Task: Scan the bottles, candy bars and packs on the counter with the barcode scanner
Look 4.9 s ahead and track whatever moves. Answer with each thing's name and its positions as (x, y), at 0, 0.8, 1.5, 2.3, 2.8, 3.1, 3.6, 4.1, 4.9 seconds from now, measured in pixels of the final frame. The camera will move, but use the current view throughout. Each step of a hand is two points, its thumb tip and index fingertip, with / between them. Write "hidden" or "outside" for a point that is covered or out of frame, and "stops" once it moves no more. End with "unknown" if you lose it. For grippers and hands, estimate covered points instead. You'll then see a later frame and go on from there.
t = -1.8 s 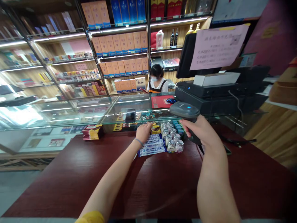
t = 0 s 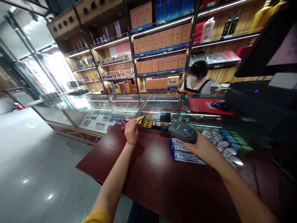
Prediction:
gray handheld barcode scanner: (184, 133) (187, 130) (209, 126) (272, 129) (269, 126) (248, 123) (184, 133) (186, 133) (191, 131)
red and yellow flat pack: (138, 120) (132, 121) (133, 119) (130, 119) (130, 119) (130, 119) (130, 119) (130, 119) hidden
red and yellow flat pack: hidden hidden hidden (196, 135) (193, 132) (164, 125) (147, 127) (146, 127) (130, 115)
left hand: (137, 124)/(139, 121) (133, 127)/(134, 122) (140, 123)/(139, 118) (193, 138)/(197, 134) (188, 133)/(191, 130) (160, 126)/(162, 127) (146, 128)/(146, 127) (145, 128)/(145, 127) (128, 120)/(128, 117)
right hand: (182, 141)/(181, 130) (183, 139)/(185, 134) (202, 136)/(201, 130) (258, 137)/(271, 141) (254, 134)/(263, 136) (232, 132)/(241, 134) (184, 142)/(184, 130) unknown

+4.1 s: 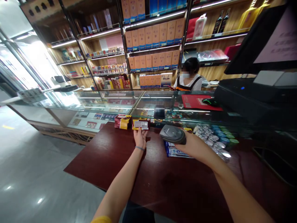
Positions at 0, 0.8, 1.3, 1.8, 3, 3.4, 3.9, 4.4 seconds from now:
gray handheld barcode scanner: (181, 129) (185, 128) (186, 127) (187, 127) (247, 123) (244, 122) (190, 125) (173, 136)
red and yellow flat pack: (141, 125) (123, 113) (125, 118) (125, 118) stops
blue and white candy bar: hidden hidden hidden (184, 144) (193, 144) (193, 134) (148, 128) (145, 129)
left hand: (139, 126)/(139, 125) (121, 118)/(121, 115) (124, 122)/(128, 120) (126, 123)/(128, 117) (187, 150)/(189, 144) (179, 136)/(181, 133) (144, 127)/(145, 127) (143, 127)/(145, 127)

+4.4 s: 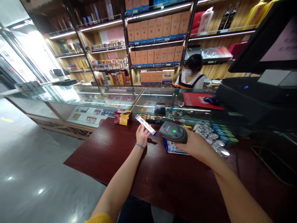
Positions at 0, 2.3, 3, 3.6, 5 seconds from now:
gray handheld barcode scanner: (174, 133) (192, 124) (230, 122) (235, 120) (186, 128)
blue and white candy bar: (146, 125) (118, 126) stops
blue and white candy bar: hidden hidden (182, 139) (183, 127) (137, 120)
left hand: (143, 123)/(145, 123) (123, 131)/(124, 125) (181, 142)/(185, 137) (176, 132)/(178, 128) (137, 124)/(137, 119)
right hand: (175, 142)/(173, 131) (189, 133)/(187, 123) (221, 132)/(221, 126) (224, 129)/(224, 125) (185, 137)/(183, 124)

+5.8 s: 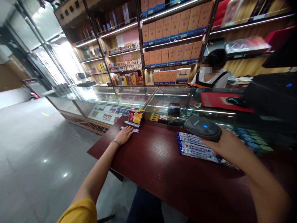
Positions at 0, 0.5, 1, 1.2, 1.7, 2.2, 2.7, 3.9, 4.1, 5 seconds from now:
gray handheld barcode scanner: (203, 128) (214, 127) (227, 126) (246, 126) (277, 126) (241, 123) (194, 135) (206, 130) (206, 130) (209, 128)
blue and white candy bar: hidden hidden hidden hidden (202, 150) (177, 130) (169, 128) (132, 133) (132, 133) (131, 129)

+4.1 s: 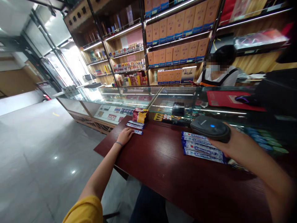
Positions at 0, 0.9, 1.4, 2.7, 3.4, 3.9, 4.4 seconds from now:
gray handheld barcode scanner: (211, 129) (214, 127) hidden (268, 122) (208, 132) (213, 130) (215, 128)
blue and white candy bar: hidden hidden hidden (190, 128) (170, 125) (162, 122) (130, 131)
left hand: (134, 132)/(135, 132) (134, 130)/(135, 126) (165, 133)/(165, 130) (185, 132)/(187, 131) (168, 125)/(171, 126) (163, 122)/(161, 118) (132, 132)/(135, 128)

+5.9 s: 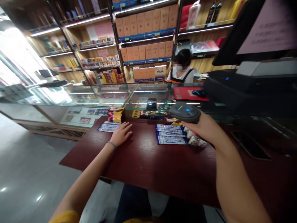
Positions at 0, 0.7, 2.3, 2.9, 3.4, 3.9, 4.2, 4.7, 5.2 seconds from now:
gray handheld barcode scanner: hidden (214, 109) hidden (174, 121) (174, 121) (182, 116) (194, 112) (206, 110) (195, 110)
blue and white candy bar: hidden (174, 132) (141, 122) (105, 128) (108, 131) stops
blue and white candy bar: hidden hidden hidden hidden hidden hidden (173, 134) (175, 134) (152, 122)
left hand: (131, 132)/(132, 125) (172, 133)/(175, 132) (140, 120)/(144, 120) (108, 131)/(112, 128) (107, 131)/(113, 127) (135, 129)/(138, 125) (163, 132)/(165, 128) (175, 137)/(176, 137) (151, 121)/(152, 121)

